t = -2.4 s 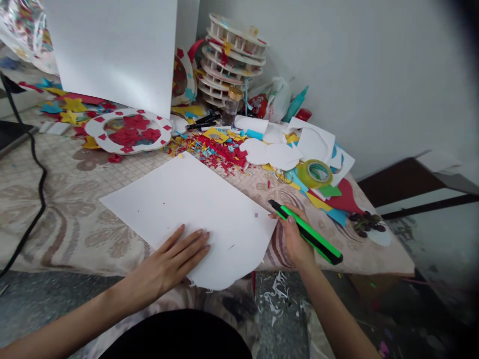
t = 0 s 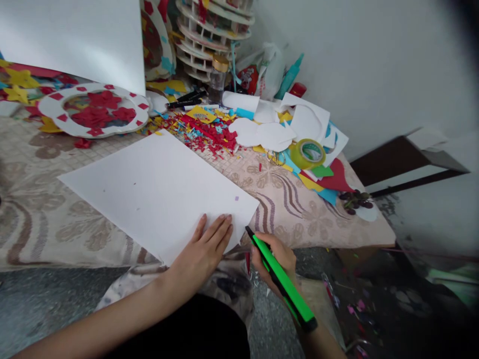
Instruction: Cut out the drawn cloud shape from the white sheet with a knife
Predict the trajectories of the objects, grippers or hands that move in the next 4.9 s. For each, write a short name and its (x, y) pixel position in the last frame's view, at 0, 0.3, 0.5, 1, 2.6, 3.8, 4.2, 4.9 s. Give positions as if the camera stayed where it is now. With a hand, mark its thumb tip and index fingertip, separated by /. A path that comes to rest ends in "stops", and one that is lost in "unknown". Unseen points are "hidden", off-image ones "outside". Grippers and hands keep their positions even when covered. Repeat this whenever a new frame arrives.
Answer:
green and black utility knife: (281, 278) (275, 253) (268, 241) (258, 241) (262, 232) (268, 199) (265, 198) (268, 206)
white sheet with drawn cloud: (162, 194) (162, 194) (162, 195) (163, 197) (171, 198) (169, 197) stops
left hand: (222, 250)/(233, 230) (225, 250)/(233, 229) (225, 250)/(234, 229) (225, 250)/(233, 229) (164, 250)/(185, 230) (168, 250)/(194, 225) stops
right hand: (256, 248)/(256, 239) (254, 227)/(256, 218) (248, 218)/(250, 209) (244, 216)/(243, 208) (247, 211)/(245, 199) (247, 181)/(248, 173) (242, 183)/(241, 176) (244, 196)/(242, 191)

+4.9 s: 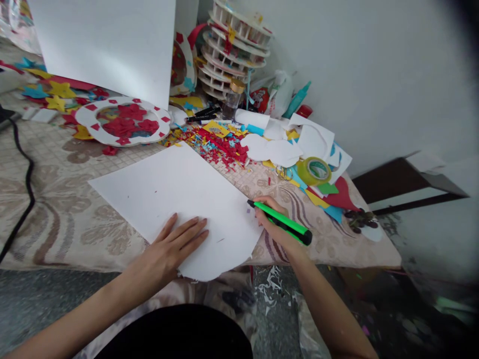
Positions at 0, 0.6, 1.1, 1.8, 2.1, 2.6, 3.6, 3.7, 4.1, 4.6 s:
green and black utility knife: (281, 220) (291, 235) (276, 209) (272, 200) (274, 203) (279, 207) (284, 217) (285, 214) (290, 215) (265, 192)
right hand: (257, 208)/(254, 203) (262, 215)/(260, 209) (251, 200)/(248, 192) (248, 197)/(244, 190) (250, 196)/(246, 191) (254, 201)/(251, 192) (258, 207)/(256, 200) (257, 207)/(254, 201) (259, 206)/(256, 195) (239, 191)/(238, 184)

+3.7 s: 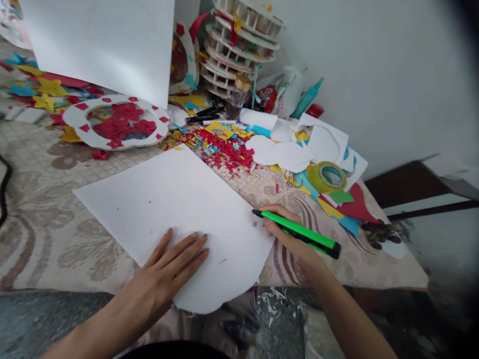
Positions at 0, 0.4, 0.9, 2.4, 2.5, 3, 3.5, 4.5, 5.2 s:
green and black utility knife: (297, 231) (305, 235) (273, 203) (274, 202) (269, 201) (267, 200) (268, 202) (271, 205) (265, 198)
right hand: (265, 221)/(261, 213) (267, 220)/(263, 207) (244, 201)/(243, 193) (244, 201)/(241, 193) (240, 200)/(236, 194) (240, 199)/(235, 194) (243, 200)/(236, 196) (243, 201)/(236, 198) (236, 199)/(232, 192)

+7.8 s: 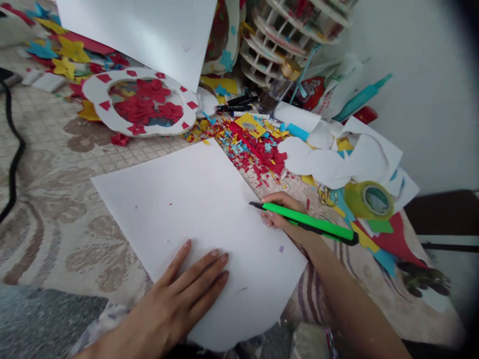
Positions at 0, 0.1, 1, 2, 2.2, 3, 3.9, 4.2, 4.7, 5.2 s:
green and black utility knife: (305, 220) (304, 216) (310, 213) (311, 294) (320, 283) (287, 347) (280, 339) (282, 337) (274, 325) (278, 334)
white sheet with drawn cloud: (204, 233) (205, 235) (203, 240) (214, 255) (227, 267) stops
left hand: (192, 299)/(230, 277) (195, 303)/(231, 284) (163, 298)/(200, 284) (171, 306)/(183, 263) (158, 345)/(179, 304) (204, 286)/(219, 260) (209, 291)/(220, 263) stops
right hand: (266, 213)/(263, 204) (267, 208)/(266, 201) (274, 203)/(276, 193) (269, 261)/(269, 247) (278, 255)/(278, 241) (255, 279)/(257, 265) (252, 277)/(255, 260) (252, 273)/(254, 258) (250, 269)/(249, 254) (252, 274)/(248, 260)

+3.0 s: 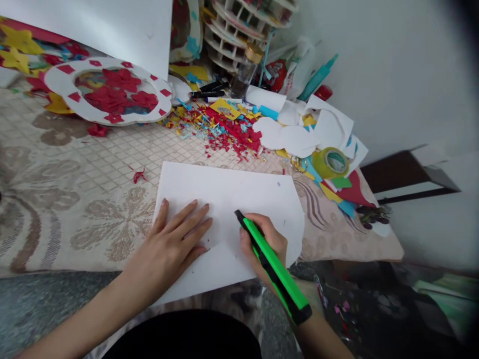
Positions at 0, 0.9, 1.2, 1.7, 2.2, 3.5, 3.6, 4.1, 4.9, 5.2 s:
green and black utility knife: (272, 265) (267, 262) (268, 260) (262, 254) (265, 259) (272, 256) (266, 249) (260, 239) (269, 253) (265, 230)
right hand: (244, 229)/(244, 219) (242, 229)/(242, 214) (241, 226)/(241, 213) (240, 224)/(237, 211) (242, 227)/(236, 216) (245, 225)/(245, 214) (242, 220)/(242, 209) (239, 212)/(238, 203) (240, 216)/(241, 206) (239, 205)/(242, 196)

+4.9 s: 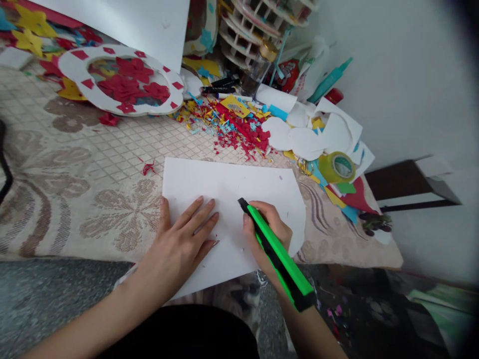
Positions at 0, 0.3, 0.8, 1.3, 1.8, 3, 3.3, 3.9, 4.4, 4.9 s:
green and black utility knife: (276, 252) (273, 230) (286, 265) (273, 261) (286, 275) (293, 295) (301, 299) (314, 286) (312, 279) (312, 280)
right hand: (248, 214)/(249, 204) (247, 203)/(250, 194) (255, 232)/(256, 220) (249, 227)/(249, 216) (253, 239)/(252, 226) (261, 258)/(256, 245) (266, 263)/(259, 249) (276, 264)/(269, 254) stops

